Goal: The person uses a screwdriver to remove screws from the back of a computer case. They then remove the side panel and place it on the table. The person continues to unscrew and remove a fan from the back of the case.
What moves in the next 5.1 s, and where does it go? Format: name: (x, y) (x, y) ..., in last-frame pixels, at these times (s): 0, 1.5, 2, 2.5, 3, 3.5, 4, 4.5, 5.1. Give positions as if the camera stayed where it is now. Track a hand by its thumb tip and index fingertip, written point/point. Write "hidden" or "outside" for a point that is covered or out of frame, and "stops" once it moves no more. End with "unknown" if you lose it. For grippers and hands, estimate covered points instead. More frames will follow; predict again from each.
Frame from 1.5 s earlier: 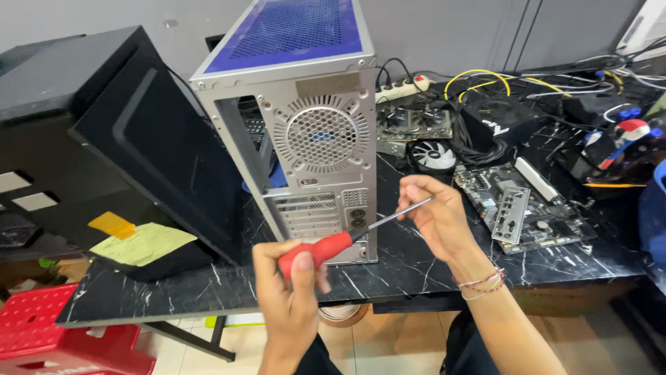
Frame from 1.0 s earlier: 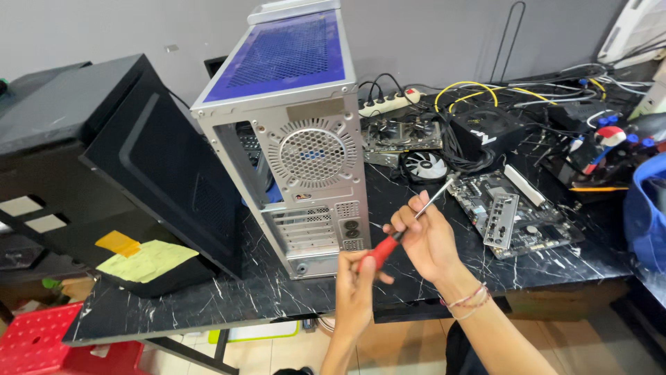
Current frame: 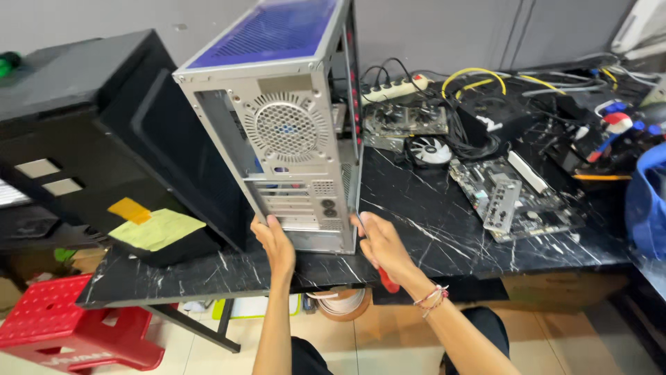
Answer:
red-handled screwdriver: (385, 275) (439, 215) (439, 210) (439, 210) (439, 210) (439, 210) (439, 210) (407, 213) (363, 243)
left hand: (269, 223)/(264, 219) (336, 190)/(270, 154) (342, 200)/(259, 159) (340, 206)/(267, 166) (343, 224)/(320, 216) (381, 241)/(383, 232) (384, 231)/(384, 231) (367, 242)/(368, 233) (380, 260)/(368, 237)
right hand: (368, 221)/(363, 238) (380, 210)/(387, 213) (376, 208)/(382, 207) (385, 210)/(383, 209) (381, 224)/(378, 221) (390, 237)/(383, 227) (401, 228)/(393, 215) (401, 222)/(395, 220) (369, 231)/(368, 231)

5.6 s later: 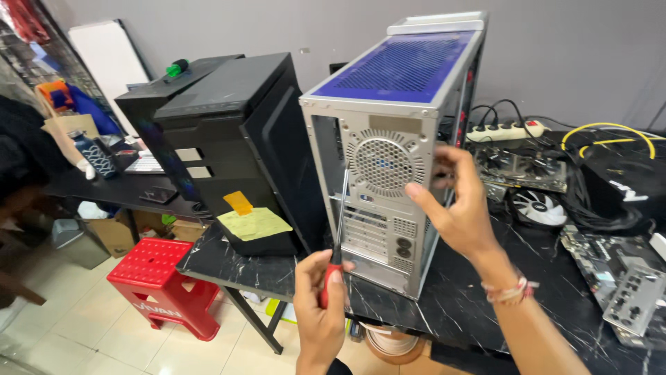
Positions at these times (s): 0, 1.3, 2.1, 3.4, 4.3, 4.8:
red-handled screwdriver: (333, 273) (277, 200) (266, 188) (263, 192) (273, 200) (281, 205)
left hand: (338, 282)/(334, 263) (297, 235)/(306, 214) (311, 222)/(293, 210) (275, 235)/(238, 226) (286, 257)/(260, 236) (312, 255)/(251, 232)
right hand: (412, 193)/(430, 159) (427, 178)/(398, 161) (428, 176)/(401, 156) (428, 177)/(426, 183) (428, 177)/(412, 177) (428, 177)/(421, 185)

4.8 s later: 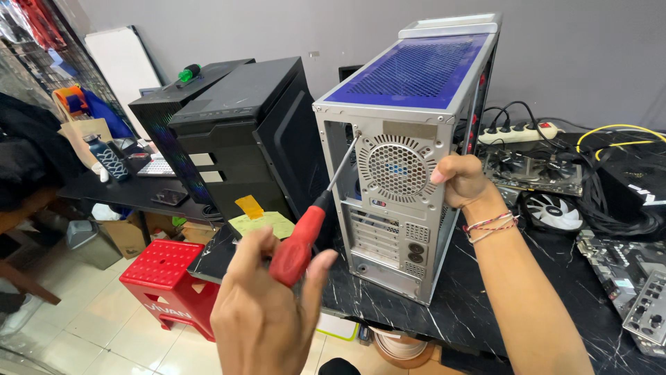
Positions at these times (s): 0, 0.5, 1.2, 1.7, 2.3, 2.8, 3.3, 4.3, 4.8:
left hand: (327, 261)/(268, 238) (314, 252)/(268, 254) (328, 268)/(276, 255) (335, 274)/(278, 256) (319, 274)/(265, 257) (317, 267)/(276, 249) (317, 267)/(271, 242) (329, 249)/(272, 234) (312, 279)/(289, 254)
right hand: (440, 181)/(432, 189) (440, 182)/(424, 183) (442, 184)/(417, 176) (440, 183)/(411, 167) (465, 139)/(406, 123) (460, 136)/(412, 124) stops

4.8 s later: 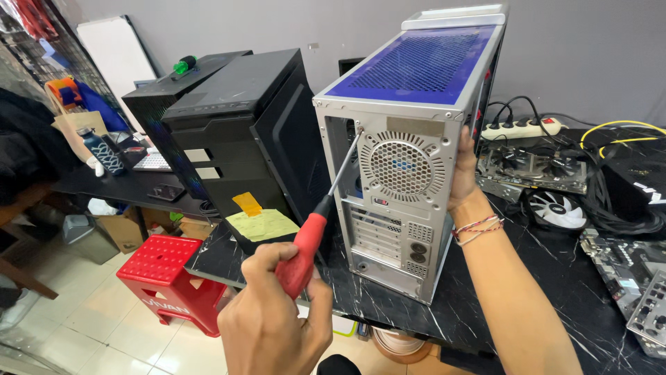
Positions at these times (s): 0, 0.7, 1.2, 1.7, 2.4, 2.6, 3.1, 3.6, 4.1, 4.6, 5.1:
red-handled screwdriver: (313, 226) (312, 225) (310, 224) (313, 223) (315, 222) (328, 231) (340, 239) (340, 238) (336, 236) (341, 237) (331, 234)
clear case fan with blue label: (402, 166) (401, 166) (402, 167) (403, 167) (432, 171) (467, 179) (489, 235) (464, 264) (460, 267) (460, 270) (472, 289)
left hand: (309, 281)/(285, 255) (308, 281)/(282, 256) (306, 279)/(279, 256) (318, 269)/(268, 258) (324, 269)/(277, 252) (340, 273)/(301, 261) (357, 280)/(317, 273) (357, 282)/(319, 274) (355, 282)/(313, 273) (361, 283)/(320, 273) (350, 277)/(311, 266)
right hand: (467, 134)/(414, 119) (476, 155)/(439, 149) (456, 174)/(451, 153) (454, 175)/(448, 159) (465, 183)/(460, 169) (492, 201)/(491, 181) (517, 266)/(513, 244) (491, 281)/(489, 272) (490, 277)/(490, 267) (472, 284)/(486, 271) (469, 234)/(471, 237)

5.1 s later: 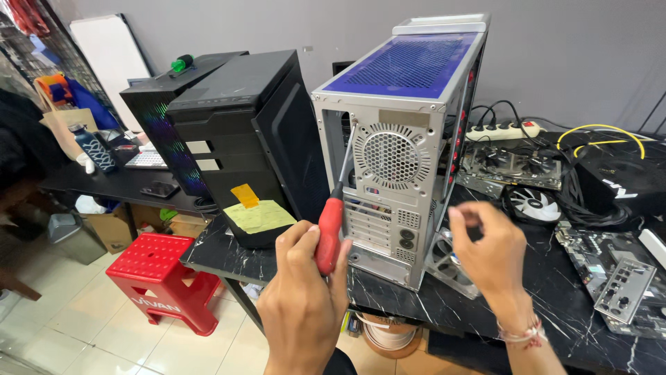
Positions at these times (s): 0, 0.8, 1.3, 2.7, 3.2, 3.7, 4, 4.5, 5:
red-handled screwdriver: (332, 209) (304, 211) (298, 216) (303, 217) (305, 217) (299, 233) (353, 279) (474, 318) (494, 312)
left hand: (348, 249)/(314, 237) (306, 245)/(285, 230) (296, 251)/(278, 237) (301, 253)/(284, 238) (302, 253)/(285, 237) (293, 272)/(274, 256) (353, 306)/(344, 293) (469, 340)/(459, 335) (461, 303)/(463, 293)
right hand: (455, 219)/(457, 223) (377, 107)/(374, 127) (372, 111)/(376, 133) (358, 114)/(369, 131) (361, 115)/(370, 127) (371, 133)/(361, 144) (457, 216)/(456, 212) (526, 268)/(512, 272) (506, 262)/(506, 271)

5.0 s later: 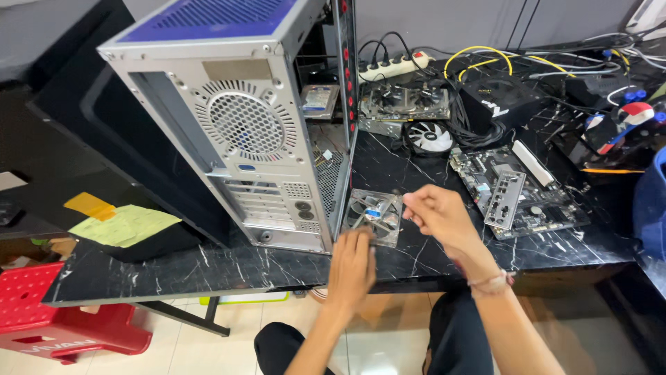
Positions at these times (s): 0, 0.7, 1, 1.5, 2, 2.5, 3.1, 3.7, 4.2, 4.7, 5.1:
red-handled screwdriver: (405, 256) (427, 235) (434, 229) (455, 224) stops
silver computer case with blue top: (262, 115) (262, 115) (262, 115) (262, 115) (262, 115) (262, 115) (262, 115) (242, 121) (239, 124) (232, 133) (232, 133)
clear case fan with blue label: (373, 217) (378, 229) (375, 229) (370, 224) (371, 227) (371, 228) (371, 228) (371, 227) (391, 221) stops
left hand: (374, 254)/(375, 244) (379, 263)/(379, 259) (378, 262)/(377, 258) (371, 258)/(370, 252) (372, 259)/(374, 256) (376, 242)/(365, 220) (376, 230)/(350, 216) (346, 233)/(327, 224) (327, 225)/(327, 223) (338, 224)/(334, 212) (353, 218)/(353, 212)
right hand: (407, 204)/(408, 212) (404, 195)/(412, 201) (403, 196)/(409, 199) (394, 256)/(394, 259) (410, 251)/(408, 247) (415, 251)/(410, 249) (414, 245)/(409, 236) (388, 251)/(389, 225) (399, 254)/(393, 229) (376, 208)/(374, 205) (354, 200)/(354, 189)

